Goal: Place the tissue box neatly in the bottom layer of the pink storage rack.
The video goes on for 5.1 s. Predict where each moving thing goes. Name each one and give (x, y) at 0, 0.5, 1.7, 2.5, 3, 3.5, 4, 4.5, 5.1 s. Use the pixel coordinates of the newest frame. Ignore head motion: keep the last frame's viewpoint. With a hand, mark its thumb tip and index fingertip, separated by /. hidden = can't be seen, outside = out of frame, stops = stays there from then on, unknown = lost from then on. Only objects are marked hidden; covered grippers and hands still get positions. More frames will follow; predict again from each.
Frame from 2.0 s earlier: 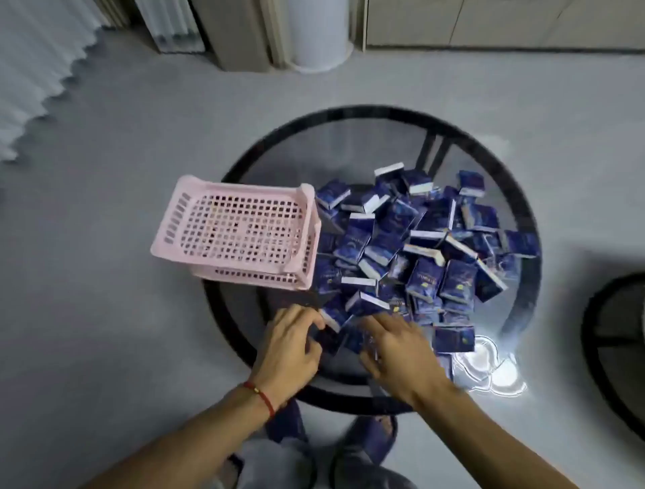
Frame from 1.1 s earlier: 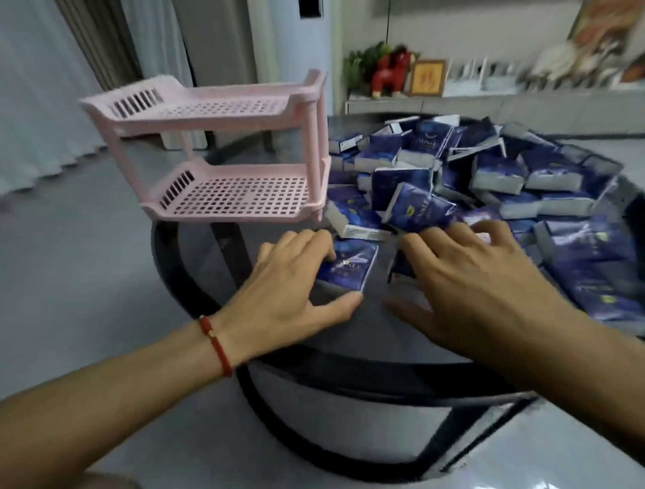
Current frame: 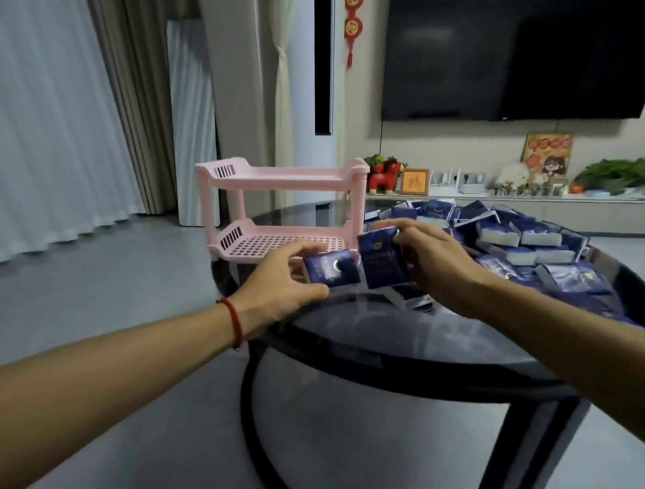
blue tissue pack: (332, 268) (318, 261) (277, 257) (299, 254) (312, 223) (335, 221) (332, 219) stops
blue tissue pack: (383, 257) (372, 261) (297, 258) (310, 267) (318, 233) (338, 239) stops
left hand: (326, 292)/(329, 249) (314, 284)/(321, 247) (299, 234)/(312, 236) (318, 280)/(316, 233) (313, 245)/(314, 208) (336, 252)/(335, 214) (337, 254)/(328, 224) (335, 249)/(325, 221) (335, 249)/(321, 223)
right hand: (398, 239)/(369, 231) (375, 239)/(371, 229) (304, 241)/(303, 237) (310, 251)/(319, 227) (351, 232)/(362, 221) (359, 242)/(368, 228) (359, 242)/(368, 227) (363, 231)/(375, 222) (363, 228)/(375, 219)

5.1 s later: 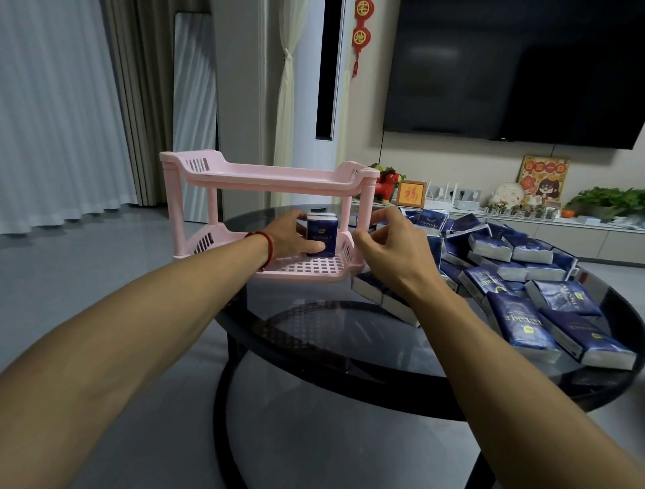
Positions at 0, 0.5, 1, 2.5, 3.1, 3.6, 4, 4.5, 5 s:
blue tissue pack: (321, 237) (326, 222) stops
blue tissue pack: (368, 284) (368, 284) (390, 290) (332, 253) (307, 239) (320, 223) (323, 224) stops
blue tissue pack: (400, 307) (400, 307) (427, 325) (334, 278) (321, 245) (318, 246) (322, 246) (324, 245) (330, 242)
left hand: (323, 250)/(312, 223) (316, 244)/(299, 217) (375, 309)/(377, 301) (323, 287)/(343, 237) (317, 254)/(311, 237) (324, 259)/(311, 231) (323, 265)/(307, 235) (320, 268)/(319, 240) (322, 262)/(300, 225)
right hand: (352, 229)/(365, 221) (389, 218)/(395, 210) (421, 340)/(410, 299) (333, 268)/(344, 238) (368, 225)/(369, 218) (341, 253)/(346, 231) (333, 264)/(341, 229) (335, 266)/(343, 228) (339, 266)/(348, 233)

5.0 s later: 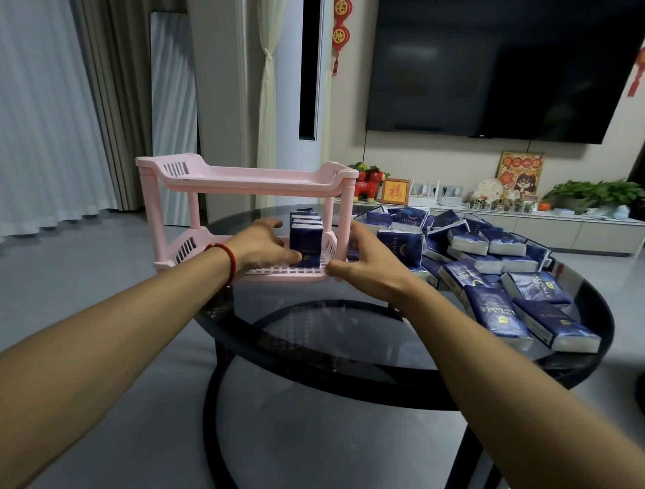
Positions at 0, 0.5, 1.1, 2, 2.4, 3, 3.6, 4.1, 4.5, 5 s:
blue tissue pack: (401, 248) (399, 243) (358, 289) (313, 258) (303, 249) (309, 251) stops
blue tissue pack: (499, 315) (499, 315) (478, 303) (295, 244) (302, 223) (306, 231) (308, 228) stops
left hand: (305, 262)/(283, 226) (315, 267)/(323, 257) (357, 281)/(368, 272) (323, 261)/(319, 240) (305, 257)/(299, 221) (319, 276)/(293, 213) (302, 275)/(318, 255) (312, 278)/(298, 217) (314, 274)/(308, 217) (283, 237)/(282, 216)
right hand: (322, 265)/(331, 232) (417, 253)/(409, 220) (468, 308)/(481, 278) (344, 257)/(357, 233) (346, 248)/(345, 226) (319, 265)/(326, 229) (320, 254)/(311, 247) (320, 262)/(320, 238) (345, 246)/(358, 225) (444, 285)/(454, 253)

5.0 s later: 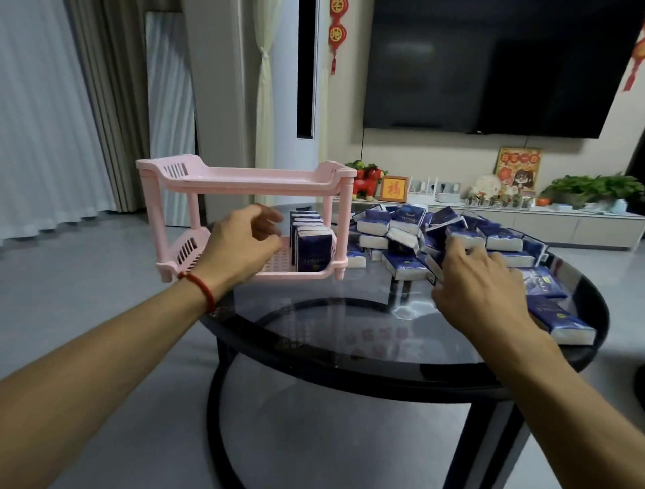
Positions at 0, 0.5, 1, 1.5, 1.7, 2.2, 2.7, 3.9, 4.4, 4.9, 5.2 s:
blue tissue pack: (459, 272) (308, 243) (309, 250) (306, 253) (308, 253) stops
blue tissue pack: (560, 322) (560, 322) (560, 322) (560, 322) (560, 322) (560, 322) (560, 322) (560, 322) (482, 311) (399, 298) (396, 296)
blue tissue pack: (539, 282) (539, 282) (539, 282) (539, 282) (539, 282) (539, 282) (539, 282) (539, 282) (539, 282) (512, 282) (450, 280)
left hand: (283, 237)/(282, 216) (298, 243)/(305, 216) (301, 246)/(315, 222) (303, 254)/(317, 228) (303, 271)/(301, 215) (281, 197)/(315, 225) (276, 195)/(307, 222) (302, 258)/(297, 243) (443, 311)/(431, 303) (393, 279)/(387, 270) (388, 269)/(392, 269)
right hand: (442, 282)/(452, 250) (338, 246)/(355, 216) (333, 255)/(332, 237) (326, 262)/(332, 240) (339, 240)/(332, 227) (374, 174)/(334, 219) (354, 175)/(315, 221) (407, 240)/(400, 245) (469, 329)/(487, 288) (495, 287)/(516, 280) (438, 309)/(446, 250)

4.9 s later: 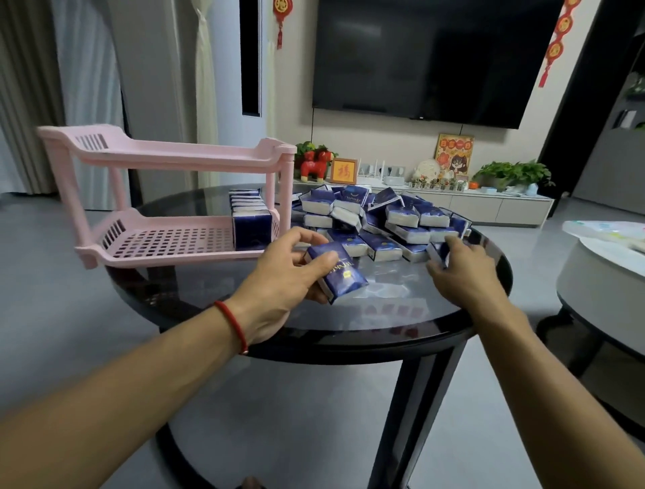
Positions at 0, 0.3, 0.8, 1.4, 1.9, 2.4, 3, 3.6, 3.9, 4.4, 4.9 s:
blue tissue pack: (337, 271) (334, 269) (273, 245) (191, 217) (214, 219) stops
blue tissue pack: (439, 254) (381, 253) (254, 237) (177, 201) (212, 197) stops
blue tissue pack: (349, 243) hidden hidden hidden hidden hidden hidden (335, 273) (324, 277) (323, 294) (324, 298)
blue tissue pack: (381, 246) (381, 246) (381, 246) (381, 246) (381, 246) (381, 246) (381, 246) (381, 246) (378, 250) (372, 259) (327, 281)
left hand: (333, 255)/(328, 247) (329, 245)/(332, 246) (293, 252)/(285, 224) (211, 226)/(204, 198) (223, 229)/(221, 197) (222, 236)/(215, 207) (218, 245)/(211, 202) (284, 270)/(300, 255) (328, 284)/(325, 243) (323, 306)/(323, 253) (329, 308)/(333, 263)
right hand: (426, 260)/(443, 253) (373, 279)/(379, 226) (280, 286)/(279, 211) (278, 232)/(284, 216) (290, 238)/(294, 223) (289, 238)/(293, 219) (315, 229)/(309, 218) (333, 279)/(329, 269) (337, 252)/(340, 247) (370, 265)/(367, 257) (323, 308)/(322, 275)

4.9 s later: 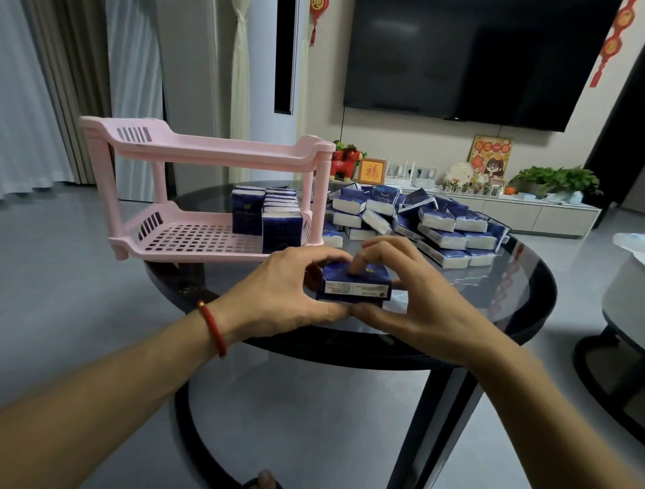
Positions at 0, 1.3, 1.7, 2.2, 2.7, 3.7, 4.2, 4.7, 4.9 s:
blue tissue pack: (353, 298) (206, 209) (233, 196) (244, 193) (245, 194) (245, 194) (245, 194) (245, 194) hidden
blue tissue pack: (356, 280) (224, 220) (232, 222) (243, 218) (245, 219) (240, 213) stops
blue tissue pack: (376, 221) (376, 221) (376, 221) (376, 221) (373, 217) (340, 260) (338, 258) (309, 249) (290, 208)
blue tissue pack: (436, 218) (436, 218) (436, 218) (436, 218) (436, 218) (453, 222) (388, 234) (334, 256) (289, 247)
left hand: (357, 309)/(363, 262) (229, 219)/(224, 209) (237, 240)/(248, 219) (253, 240)/(246, 229) (241, 241)/(237, 222) (330, 275)/(335, 240) (328, 272)/(333, 215) (330, 279)/(321, 223) (286, 263)/(284, 203)
right hand: (351, 308)/(351, 274) (337, 236)/(343, 227) (306, 233)/(313, 237) (309, 231)/(314, 236) (375, 230)/(380, 208) (436, 244)/(423, 218) (396, 219)/(363, 206) (330, 241)/(317, 217) (341, 208)/(336, 226)

